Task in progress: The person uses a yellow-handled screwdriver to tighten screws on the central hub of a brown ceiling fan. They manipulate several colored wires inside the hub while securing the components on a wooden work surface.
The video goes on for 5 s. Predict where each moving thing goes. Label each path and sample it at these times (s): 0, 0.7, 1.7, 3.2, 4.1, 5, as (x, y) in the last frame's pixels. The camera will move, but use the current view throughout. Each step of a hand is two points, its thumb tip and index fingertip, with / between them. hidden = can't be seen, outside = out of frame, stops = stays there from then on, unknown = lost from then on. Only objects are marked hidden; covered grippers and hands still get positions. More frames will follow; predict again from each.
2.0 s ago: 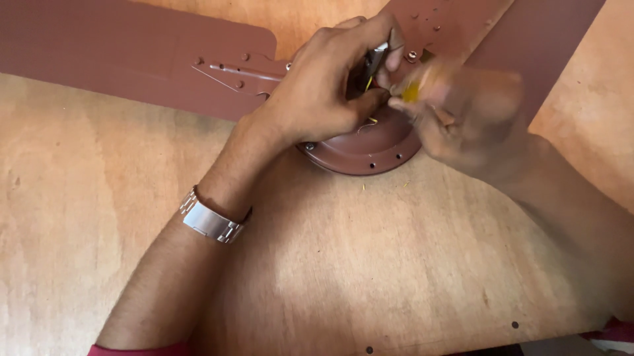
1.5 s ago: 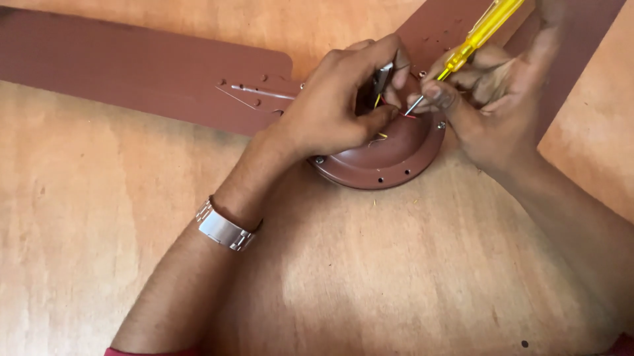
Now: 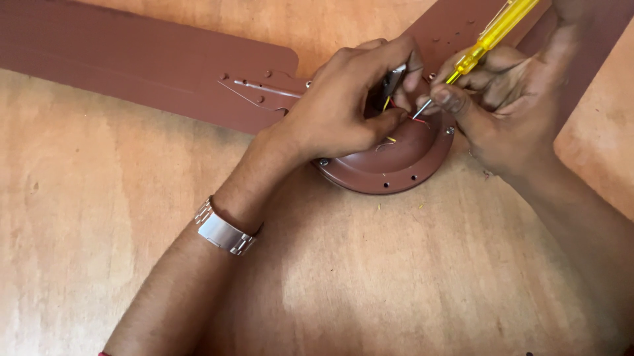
yellow-handled screwdriver: (477, 52) (480, 49) (480, 54) (462, 48) (475, 52) (440, 63)
brown ceiling fan: (382, 136) (381, 137) (380, 137) (378, 138) (377, 135) (370, 139)
right hand: (447, 92)/(555, 15) (450, 82)/outside (444, 94)/outside (438, 80)/outside (435, 94)/(564, 3) (418, 108)/(480, 8)

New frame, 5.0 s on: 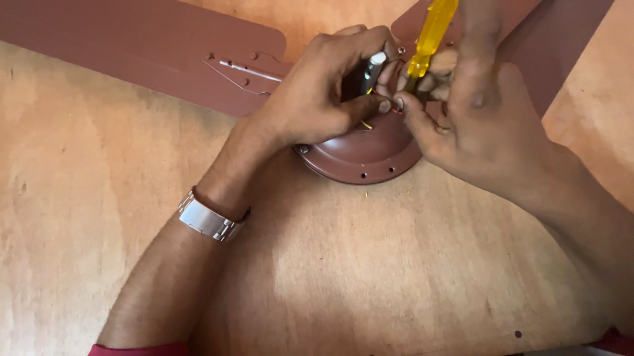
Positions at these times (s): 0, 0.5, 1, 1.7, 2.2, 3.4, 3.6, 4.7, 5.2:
yellow-handled screwdriver: (425, 49) (464, 30) (428, 87) (427, 81) (429, 76) (436, 101) (436, 101) (423, 93) (416, 98)
brown ceiling fan: (359, 129) (366, 121) (366, 120) (369, 119) (372, 119) (375, 115) (375, 116) (369, 119) (373, 124)
thin red wire: (396, 110) (398, 103) (398, 102) (405, 100) (406, 101) (394, 107) (392, 107) (395, 114) (396, 116)
left hand: (388, 103)/(380, 82) (388, 97)/(379, 67) (386, 93)/(385, 49) (395, 87)/outside (392, 82)/outside (356, 105)/(415, 12) (353, 96)/(409, 17) (388, 104)/(414, 41) (396, 111)/(420, 35)
right hand: (407, 96)/outside (443, 71)/outside (410, 108)/(418, 81) (418, 103)/(415, 94) (420, 100)/(426, 111) (415, 130)/(417, 103) (414, 124)/(421, 106) (405, 118)/(417, 135) (405, 123)/(401, 130)

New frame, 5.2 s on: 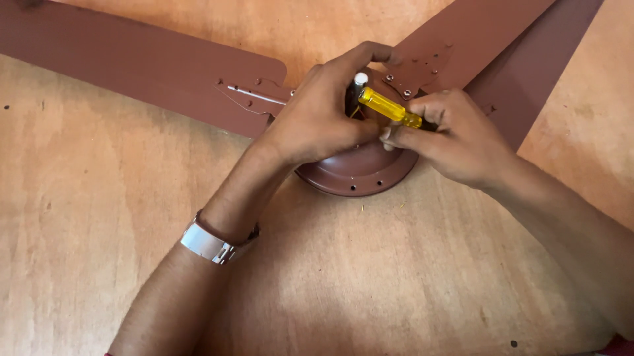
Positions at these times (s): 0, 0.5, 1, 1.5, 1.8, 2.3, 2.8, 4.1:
yellow-handled screwdriver: (398, 113) (406, 89) (405, 92) (405, 95) (402, 80) (441, 59) (438, 63) (434, 64)
left hand: (378, 125)/(395, 57) (368, 124)/(392, 54) (365, 124)/(390, 49) (389, 109)/(391, 48) (367, 116)/(384, 59) (364, 116)/(384, 85) (374, 114)/(388, 90) (375, 121)/(391, 93)
right hand: (389, 135)/(387, 142) (388, 118)/(391, 118) (388, 125)/(393, 120) (384, 125)/(388, 120) (397, 97)/(401, 106) (428, 78)/(427, 26) (425, 81)/(433, 36) (413, 83)/(422, 48)

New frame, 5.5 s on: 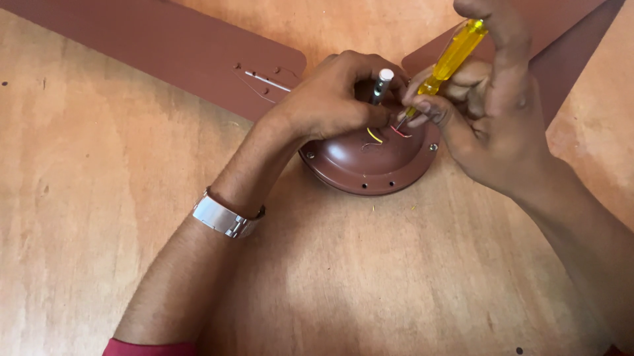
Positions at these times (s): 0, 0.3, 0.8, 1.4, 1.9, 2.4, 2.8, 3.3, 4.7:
yellow-handled screwdriver: (444, 69) (434, 84) (432, 106) (451, 83) (460, 67) (458, 68) (453, 72) (442, 101) (462, 73)
right hand: (424, 93)/(472, 16) (417, 102)/(462, 27) (413, 116)/(445, 67) (428, 106)/(474, 45) (432, 83)/(498, 12) (428, 85)/(493, 12) (431, 93)/(505, 16) (418, 121)/(448, 33) (437, 97)/(532, 9)

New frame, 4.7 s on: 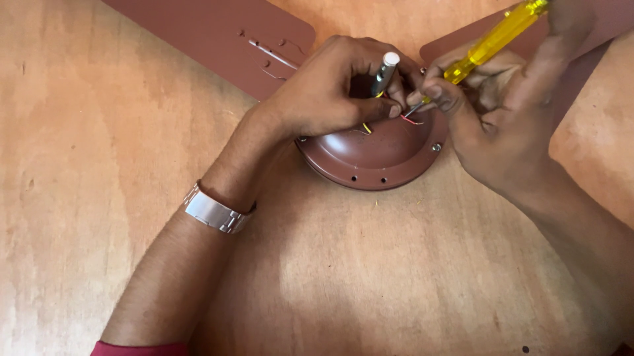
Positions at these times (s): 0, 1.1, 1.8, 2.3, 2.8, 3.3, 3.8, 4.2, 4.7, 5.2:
yellow-handled screwdriver: (475, 57) (485, 69) (484, 70) (470, 72) (486, 86) (520, 71) (523, 64) (517, 60) (504, 59) (464, 53)
thin red wire: (408, 120) (407, 119) (407, 121) (404, 123) (399, 114) (400, 115) (402, 114) (401, 113) (396, 112) (395, 111)
left hand: (386, 111)/(415, 92) (389, 108)/(413, 93) (389, 111)/(413, 93) (381, 111)/(410, 94) (385, 106)/(400, 90) (387, 106)/(404, 88) (392, 106)/(397, 96) (390, 109)/(389, 100) (379, 89)/(384, 80) (378, 112)/(379, 95)
right hand: (447, 84)/outside (447, 83)/(571, 23) (449, 89)/(558, 24) (436, 97)/(520, 23) (451, 111)/(519, 39) (479, 88)/(597, 24) (492, 75)/(602, 18) (484, 81)/(598, 22) (468, 79)/outside (432, 76)/outside

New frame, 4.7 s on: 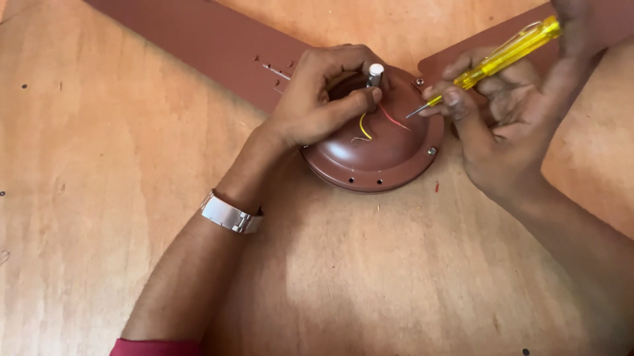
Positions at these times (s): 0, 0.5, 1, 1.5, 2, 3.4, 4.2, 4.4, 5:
yellow-handled screwdriver: (487, 67) (452, 62) (448, 60) (439, 62) (412, 76) (416, 64) (423, 67) (436, 67) (460, 61)
brown ceiling fan: (371, 132) (365, 131) (366, 133) (367, 135) (366, 134) (352, 128) (355, 128) (361, 127) (375, 129)
left hand: (374, 97)/(378, 88) (374, 118)/(374, 102) (376, 115)/(387, 102) (378, 116)/(387, 102) (390, 93)/(393, 33) (417, 77)/(424, 61) (422, 81)/(425, 54) (411, 84)/(414, 42) (384, 102)/(399, 60)
right hand: (457, 86)/(576, 4) (423, 84)/outside (425, 84)/outside (415, 86)/(469, 10) (401, 103)/(425, 28) (415, 104)/(419, 35) (421, 100)/(434, 31) (424, 103)/(465, 18) (430, 100)/(524, 28)

